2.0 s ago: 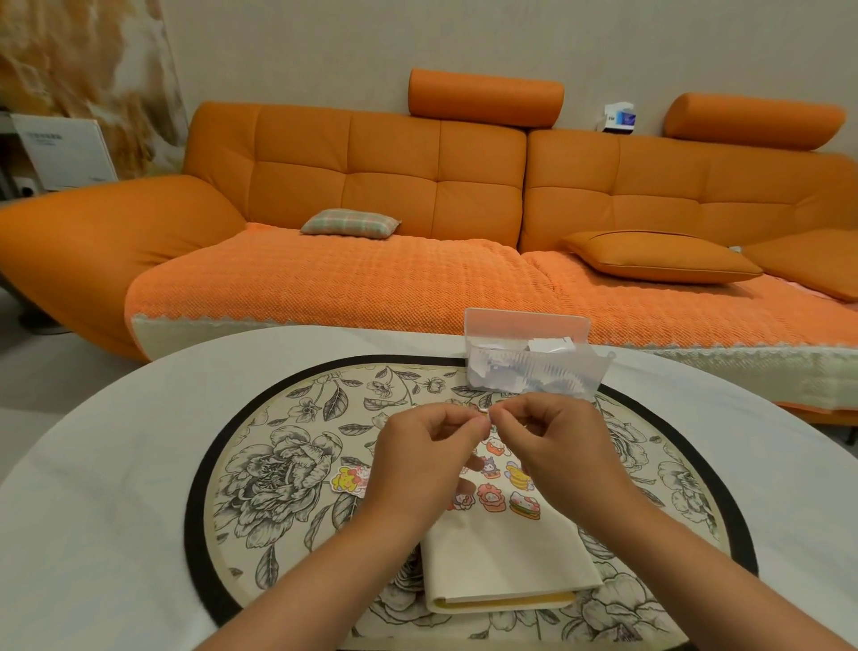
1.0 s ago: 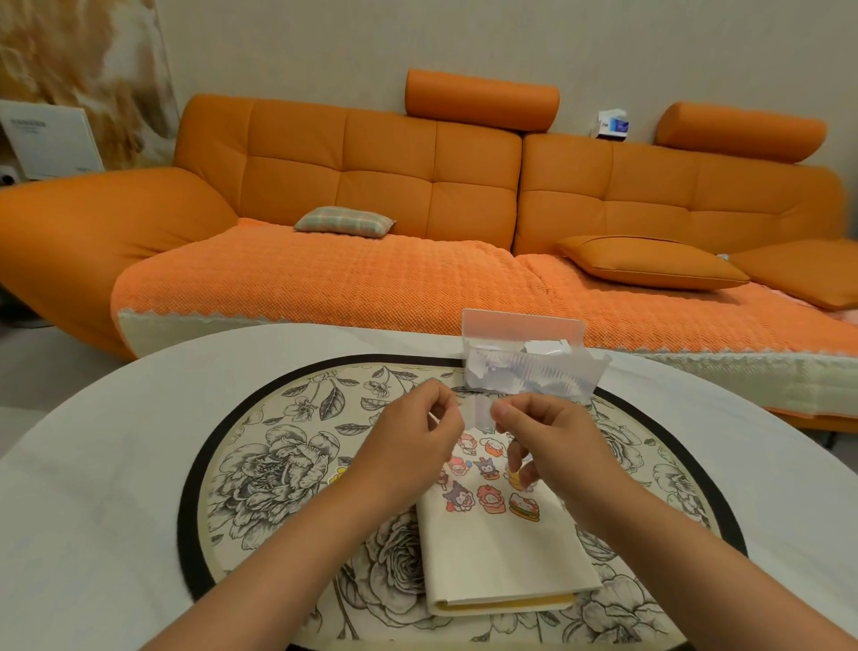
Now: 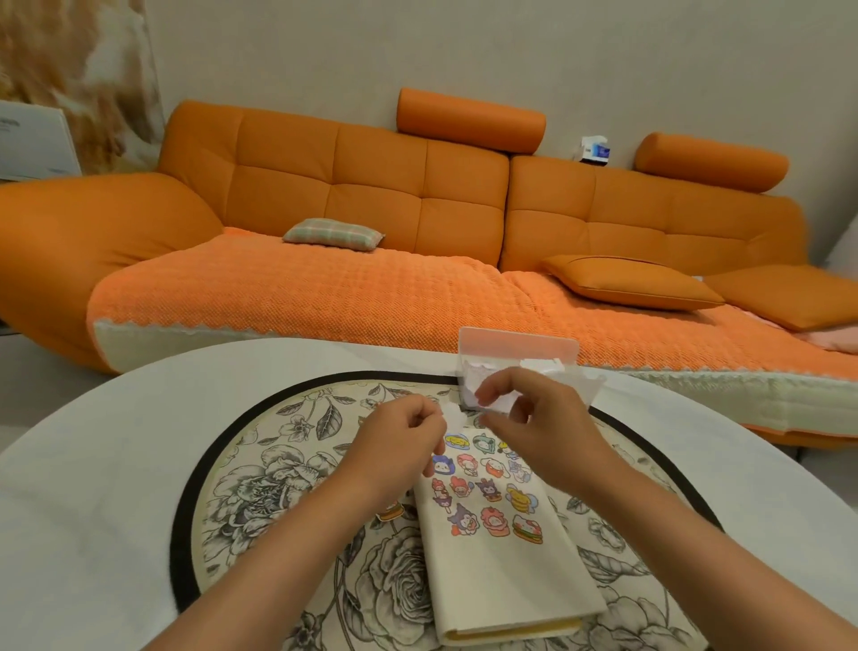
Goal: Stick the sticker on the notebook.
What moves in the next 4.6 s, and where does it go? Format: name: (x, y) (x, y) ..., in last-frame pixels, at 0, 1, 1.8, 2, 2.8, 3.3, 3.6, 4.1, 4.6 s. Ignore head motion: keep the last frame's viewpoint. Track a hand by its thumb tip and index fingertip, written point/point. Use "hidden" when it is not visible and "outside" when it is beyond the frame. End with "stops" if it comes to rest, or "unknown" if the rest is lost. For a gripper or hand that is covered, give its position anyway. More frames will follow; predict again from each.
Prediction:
yellow chef-hat dog sticker: (449, 413) (503, 464) (489, 461) (483, 458) (468, 554) (458, 558) stops
left hand: (434, 422)/(440, 440) (502, 468)/(483, 472) (480, 459)/(484, 469) (472, 455)/(475, 466) (459, 499)/(464, 478) (458, 527)/(465, 477) (454, 544)/(466, 473) (468, 616)/(472, 537) (467, 639)/(477, 595)
right hand: (481, 415)/(481, 402) (506, 472)/(512, 478) (508, 478)/(504, 484) (502, 464)/(502, 470) (468, 535)/(484, 559) (457, 543)/(476, 562) (456, 561)/(477, 519) (483, 621)/(472, 597) (474, 606)/(447, 554)

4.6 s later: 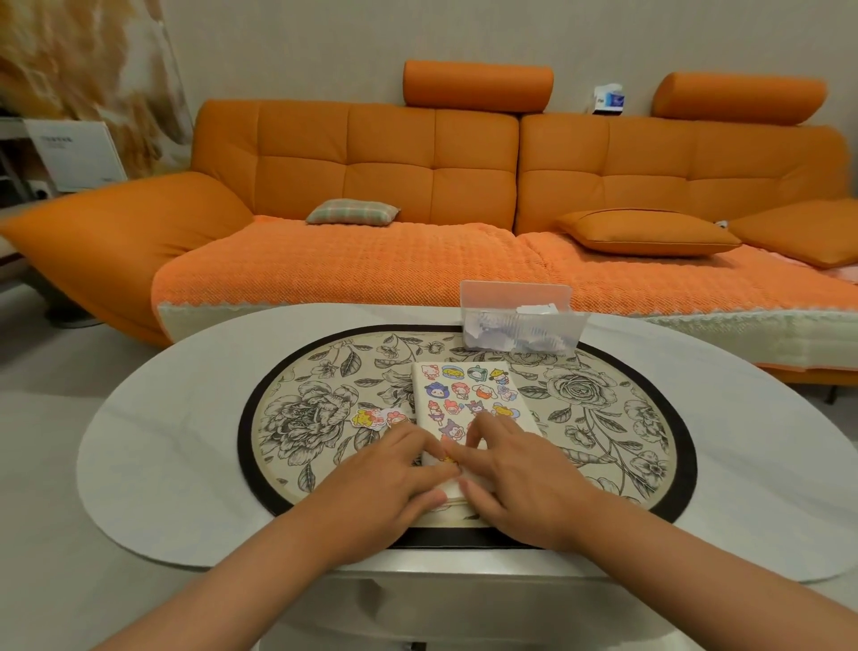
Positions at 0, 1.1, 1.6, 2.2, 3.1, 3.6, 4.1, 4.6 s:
pink bunny cake sticker: (395, 417) (395, 417) (374, 412) (378, 415) (467, 356) (480, 367) (476, 353) (478, 355)
left hand: (449, 491)/(462, 470) (370, 404)/(375, 378) (370, 410)/(373, 410) (377, 407)/(381, 410) (456, 355)/(460, 358) (470, 364)/(475, 372) (466, 353)/(471, 362) (470, 353)/(473, 362)
right hand: (458, 475)/(440, 445) (408, 404)/(403, 397) (388, 414)/(388, 401) (387, 405)/(387, 404) (473, 354)/(472, 361) (480, 362)/(483, 369) (476, 349)/(475, 359) (478, 347)/(482, 357)

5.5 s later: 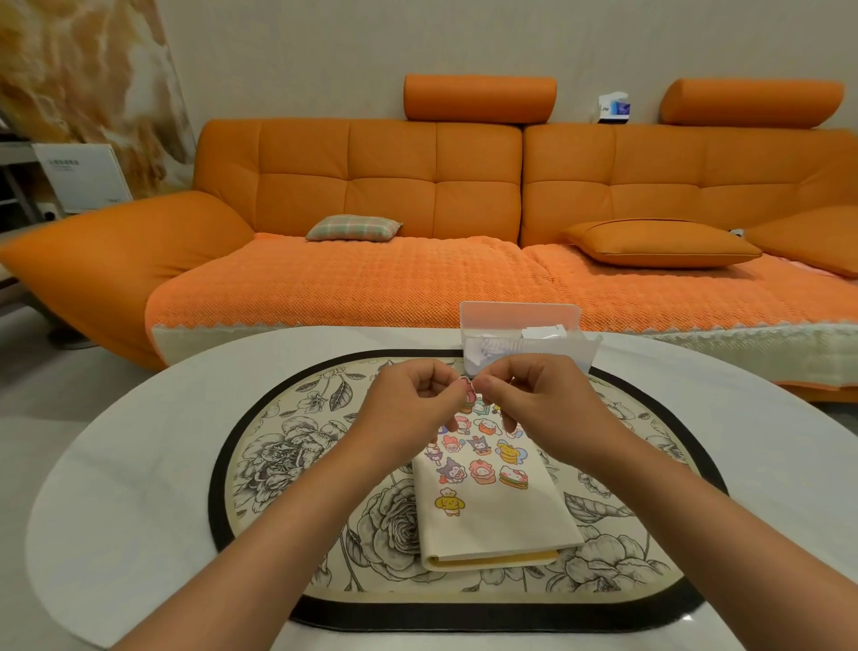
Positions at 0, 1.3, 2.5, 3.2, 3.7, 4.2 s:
pink bunny cake sticker: (471, 392) (475, 390) (476, 389) (473, 384) (434, 382) (426, 377)
white sticker backing paper: hidden hidden hidden hidden (476, 356) (481, 333)
left hand: (461, 384)/(466, 398) (466, 383)/(467, 396) (471, 383)/(475, 398) (464, 386)/(474, 393) (422, 386)/(426, 395) (410, 385)/(417, 400)
right hand: (477, 378)/(474, 394) (481, 374)/(474, 397) (483, 380)/(475, 393) (477, 379)/(473, 391) (486, 346)/(482, 358) (484, 316)/(483, 308)

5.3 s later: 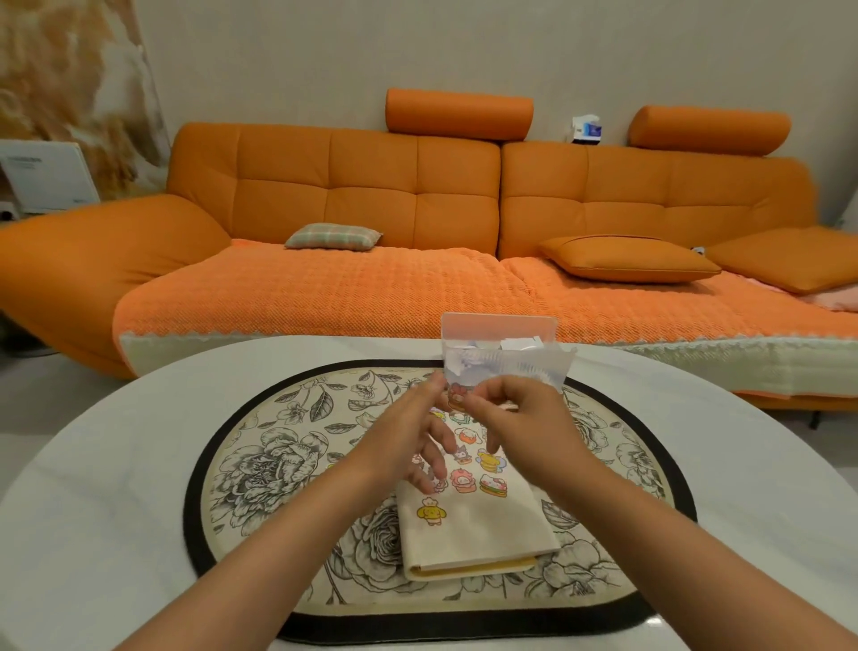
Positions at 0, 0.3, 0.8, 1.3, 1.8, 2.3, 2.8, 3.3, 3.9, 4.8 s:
pink bunny cake sticker: (456, 396) (469, 411) (484, 421) (465, 505) stops
left hand: (452, 376)/(458, 413) (461, 429)/(458, 444) (460, 439)/(465, 440) (436, 472)/(447, 454) (454, 497)/(448, 455) (454, 531)/(463, 497) (454, 557)/(462, 539) (455, 551)/(462, 512) (442, 525)/(452, 489) (346, 473)/(350, 458)
right hand: (464, 392)/(467, 404) (474, 416)/(466, 425) (488, 411)/(490, 430) (457, 493)/(475, 513) (450, 500)/(471, 509) (467, 535)/(463, 532) (470, 539)/(451, 497) (481, 560)/(475, 527) (441, 499)/(462, 510) (356, 458)/(355, 464)

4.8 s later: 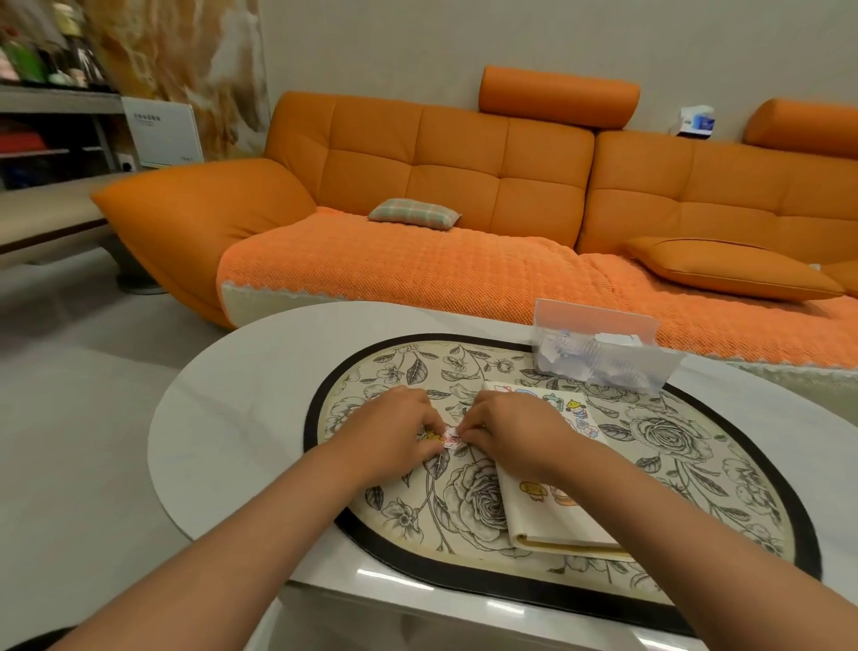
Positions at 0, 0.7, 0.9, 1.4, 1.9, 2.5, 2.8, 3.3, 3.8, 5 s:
yellow and brown cartoon sticker: (446, 434) (524, 399) (549, 398) (566, 399) (575, 410) (565, 397) (572, 390) (568, 393) (573, 401) (584, 392)
left hand: (450, 436)/(450, 424) (515, 391)/(516, 386) (541, 398)/(537, 395) (565, 393)/(562, 389) (578, 400)/(578, 406) (567, 398)/(575, 406) (576, 391)/(578, 395) (572, 390)/(576, 398) (575, 399)/(579, 406) (583, 393)/(591, 402)
right hand: (459, 424)/(454, 430) (535, 397)/(528, 407) (555, 398)/(547, 404) (581, 393)/(579, 404) (584, 402)/(579, 409) (579, 401)/(583, 405) (588, 393)/(589, 398) (587, 388)/(580, 397) (592, 395)/(585, 405) (593, 390)/(581, 397)

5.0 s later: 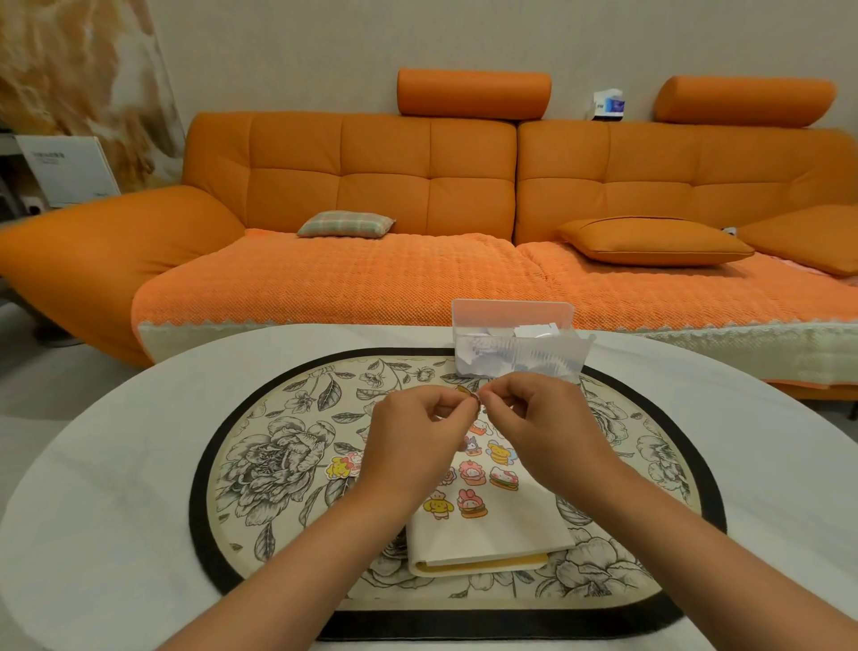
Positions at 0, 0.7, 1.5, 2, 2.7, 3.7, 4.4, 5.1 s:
yellow and brown cartoon sticker: (477, 397) (475, 404) (475, 388) (428, 378) (424, 371) (476, 377) (484, 395) (504, 438)
white sticker backing paper: hidden hidden hidden (473, 363) (456, 347) hidden hidden hidden
left hand: (473, 399)/(480, 408) (470, 406)/(473, 419) (465, 389)/(471, 398) (419, 378)/(421, 390) (410, 374)/(412, 390) (456, 377)/(459, 394) (471, 397)/(469, 412) (487, 433)/(487, 441)
right hand: (485, 393)/(475, 403) (481, 402)/(472, 413) (478, 382)/(473, 396) (489, 353)/(482, 364) (475, 337)/(465, 329) (488, 383)/(483, 395) (498, 388)/(495, 395) (509, 427)/(520, 450)

